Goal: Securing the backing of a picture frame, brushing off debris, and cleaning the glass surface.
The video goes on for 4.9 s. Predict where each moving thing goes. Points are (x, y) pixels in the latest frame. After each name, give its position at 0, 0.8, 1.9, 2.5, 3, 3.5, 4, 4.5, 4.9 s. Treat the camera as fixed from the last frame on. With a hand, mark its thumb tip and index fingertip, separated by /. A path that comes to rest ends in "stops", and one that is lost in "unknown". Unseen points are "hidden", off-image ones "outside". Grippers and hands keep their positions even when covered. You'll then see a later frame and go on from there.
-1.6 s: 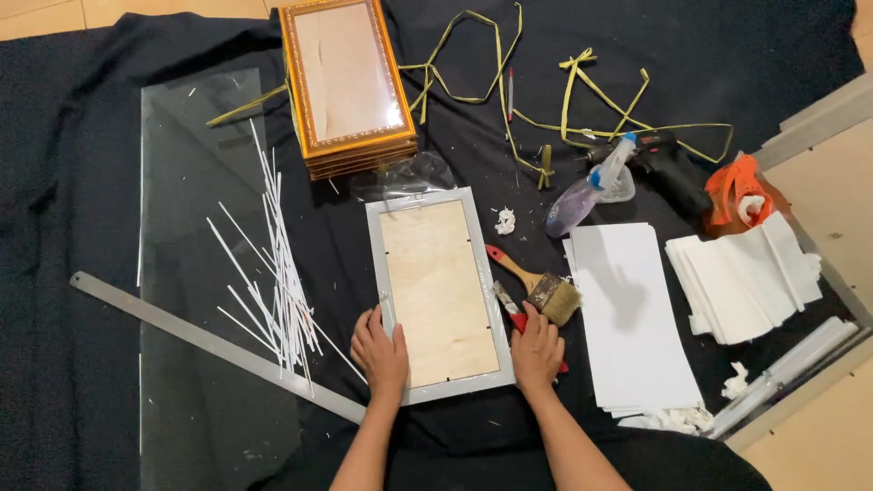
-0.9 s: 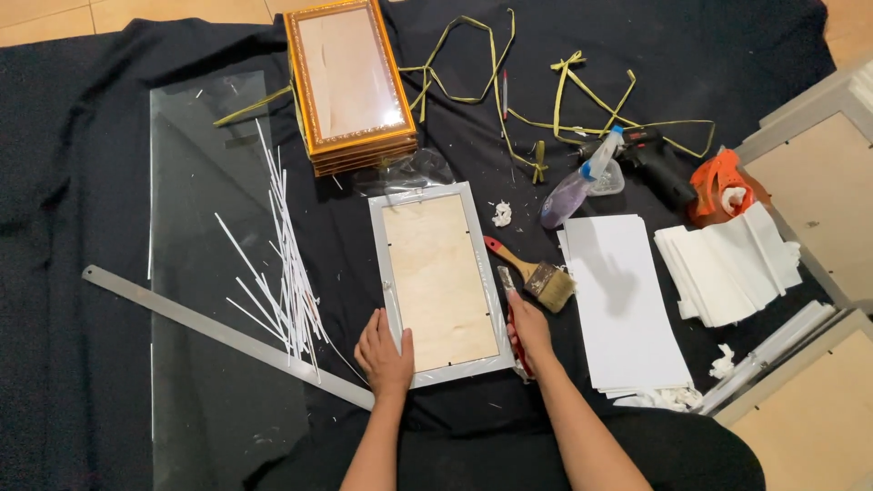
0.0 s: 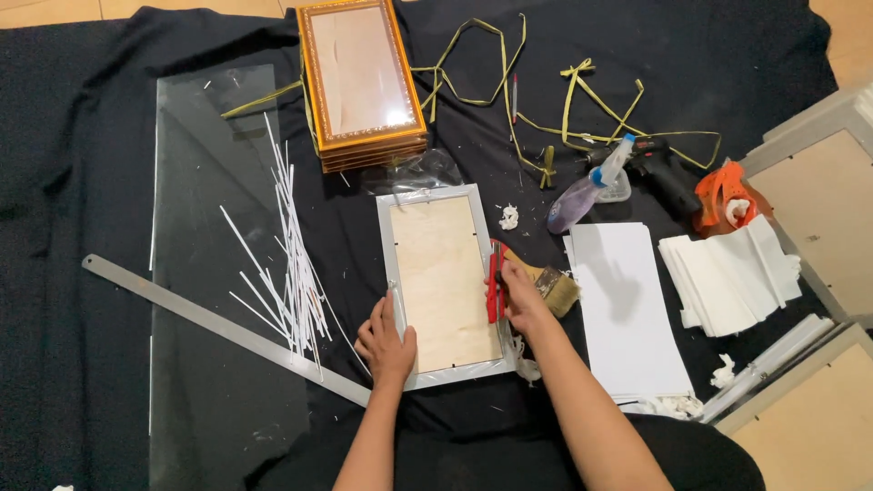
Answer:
red utility knife: (494, 282) (468, 264) (466, 263) (465, 262) (469, 260) (481, 270) (491, 267) (505, 262) (482, 256)
left hand: (408, 330)/(388, 296) (414, 301)/(404, 279) stops
right hand: (508, 262)/(501, 266) (458, 261)/(480, 247) (456, 262)/(479, 246) (457, 255)/(476, 247) (461, 256)/(478, 247) (475, 252)/(482, 247) (485, 248)/(484, 246) (501, 246)/(493, 253) (470, 252)/(474, 237)

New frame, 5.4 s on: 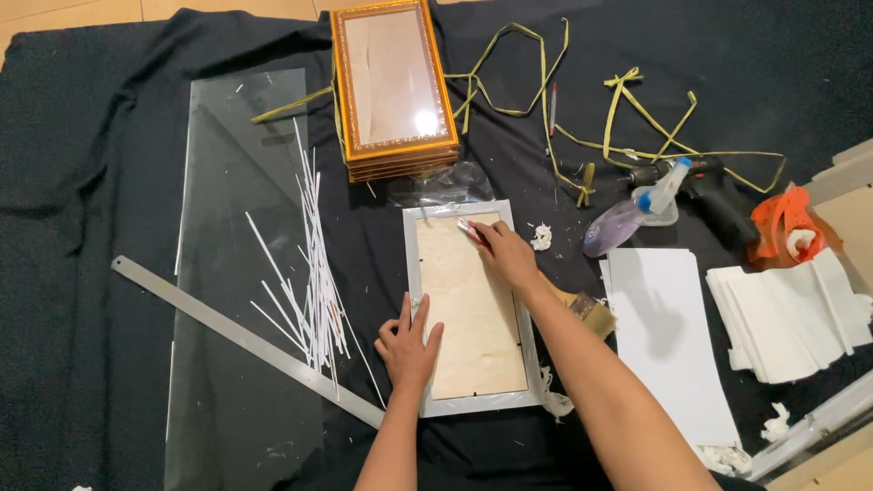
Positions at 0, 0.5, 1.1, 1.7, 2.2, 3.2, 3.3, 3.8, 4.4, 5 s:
red utility knife: (477, 237) (477, 229) (494, 211) (487, 200) (485, 192) (473, 274) (470, 276) (450, 268) (450, 267) (440, 270)
left hand: (439, 324)/(426, 298) (439, 324)/(425, 297) (440, 323)/(426, 297) (440, 324)/(426, 297) (439, 324)/(426, 297) (433, 319)/(407, 293) stops
right hand: (478, 247)/(476, 226) (477, 240)/(472, 219) (489, 216)/(486, 212) (487, 201)/(486, 201) (481, 193)/(478, 192) (479, 290)/(487, 272) (470, 296)/(479, 278) (449, 281)/(455, 265) (449, 277)/(451, 263) (435, 281)/(441, 263)

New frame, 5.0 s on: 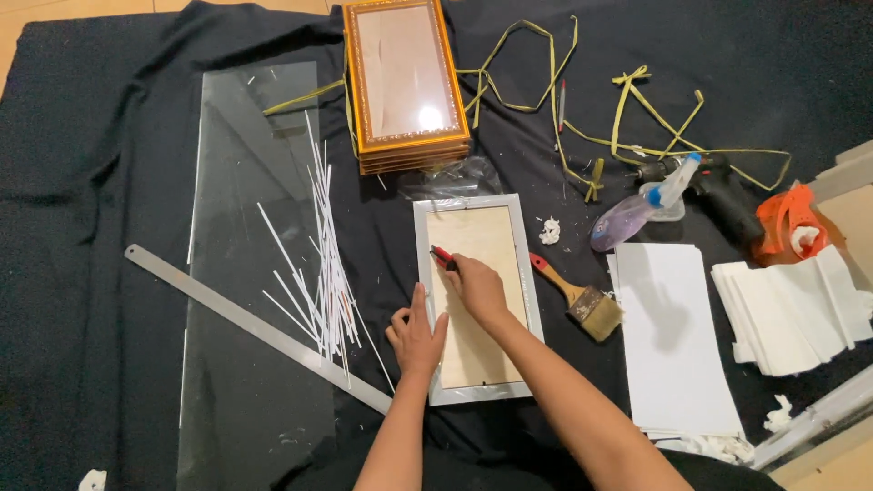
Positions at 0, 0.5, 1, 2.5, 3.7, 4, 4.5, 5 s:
red utility knife: (450, 263) (448, 263) (458, 265) (421, 265) (523, 366) (525, 373) (522, 364) (522, 363)
left hand: (442, 314)/(419, 286) (442, 315)/(419, 287) (443, 314)/(418, 287) (428, 332)/(426, 322) (467, 334)/(420, 285) (464, 332)/(421, 285) stops
right hand: (446, 273)/(451, 256) (444, 275)/(449, 257) (450, 277)/(457, 262) (402, 299)/(423, 262) (514, 383)/(530, 363) (514, 389)/(530, 358) (513, 379)/(529, 351) (512, 375)/(531, 355)

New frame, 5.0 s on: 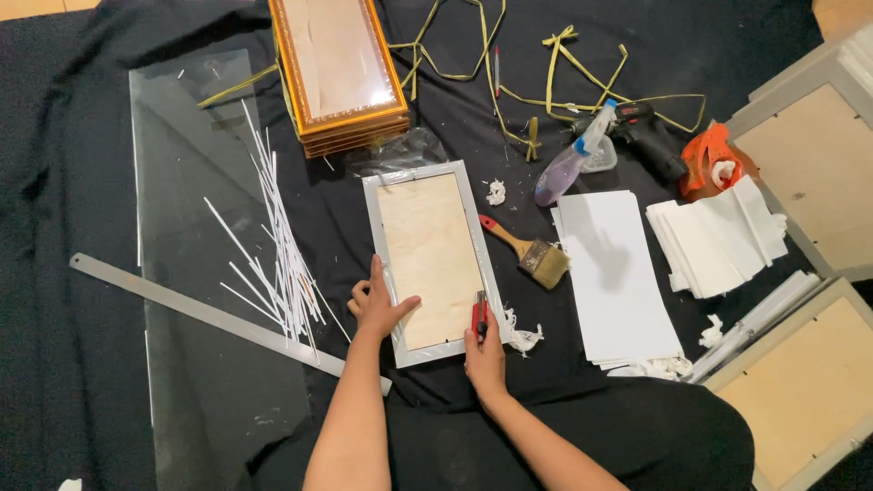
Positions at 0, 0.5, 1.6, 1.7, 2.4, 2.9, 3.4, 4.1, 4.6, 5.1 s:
red utility knife: (480, 318) (485, 316) (511, 326) (515, 324) (466, 326) (459, 325) (467, 329) (467, 341) (466, 344) (462, 353)
left hand: (418, 296)/(374, 260) (417, 298)/(374, 261) (415, 297)/(372, 262) (415, 297)/(373, 261) (420, 299)/(376, 259) (430, 307)/(395, 258) stops
right hand: (471, 330)/(488, 310) (483, 326)/(489, 315) (512, 315)/(501, 308) (514, 311)/(501, 307) (474, 332)/(471, 319) (471, 325)/(459, 316) (478, 335)/(467, 321) (486, 348)/(467, 343) (498, 353)/(466, 345) (484, 373)/(462, 353)

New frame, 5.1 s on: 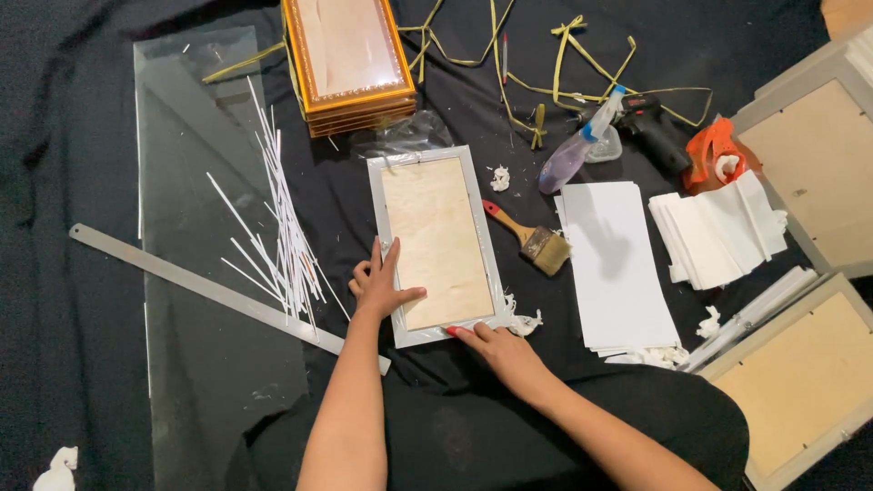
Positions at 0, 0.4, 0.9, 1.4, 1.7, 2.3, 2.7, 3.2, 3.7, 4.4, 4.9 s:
red utility knife: (461, 334) (454, 305) (428, 296) (423, 297) (424, 297) (408, 301) (393, 314) (378, 316) (405, 304) (509, 300) (506, 302)
left hand: (428, 288)/(396, 240) (397, 288)/(373, 256) (411, 308)/(383, 270) (411, 309)/(383, 270) (411, 309)/(382, 270) (403, 311)/(382, 268) (393, 317)/(382, 267) (397, 297)/(382, 267) (402, 309)/(381, 269) (398, 294)/(382, 286) (394, 293)/(383, 282)
right hand: (482, 354)/(461, 334) (459, 318)/(457, 301) (432, 304)/(429, 289) (422, 306)/(422, 290) (424, 305)/(425, 290) (398, 316)/(406, 296) (379, 334)/(397, 296) (357, 341)/(385, 296) (404, 322)/(413, 288) (516, 299)/(514, 289) (504, 303)/(506, 299)

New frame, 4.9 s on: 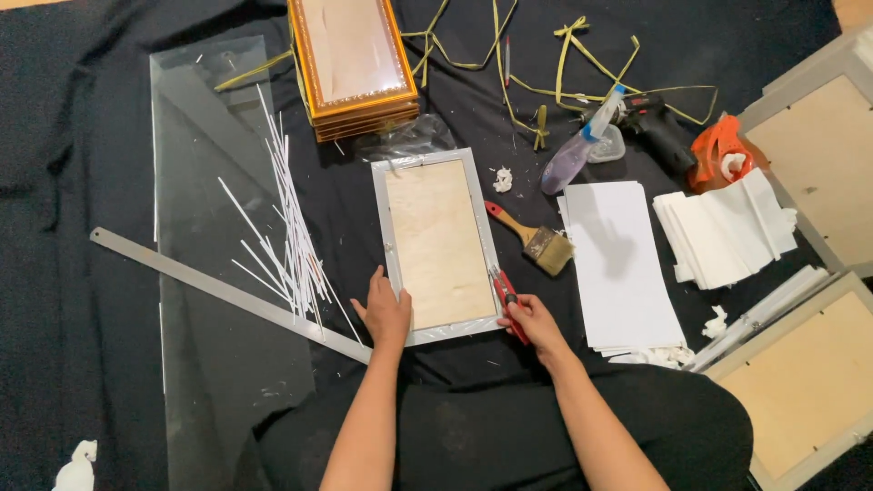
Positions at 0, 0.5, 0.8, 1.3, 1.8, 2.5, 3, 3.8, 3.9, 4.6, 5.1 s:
red utility knife: (510, 301) (511, 265) (501, 264) (499, 265) (500, 264) (488, 184) (478, 183) (481, 182) (482, 183) (511, 214) (516, 273)
left hand: (400, 293)/(389, 283) (405, 294)/(387, 294) (405, 290)/(391, 299) (404, 287)/(387, 288) (393, 205)/(377, 212) (401, 212)/(379, 212) (402, 214)/(378, 212) (418, 167)/(410, 162) (419, 167)/(412, 161) (459, 323)/(451, 301) (448, 334)/(445, 326)
right hand: (508, 303)/(511, 299) (487, 278)/(506, 275) (487, 275)/(501, 282) (480, 277)/(501, 280) (485, 268)/(502, 276) (470, 198)/(490, 205) (471, 195)/(485, 201) (470, 199)/(484, 200) (471, 198)/(485, 199) (497, 225)/(500, 213) (511, 281)/(511, 271)

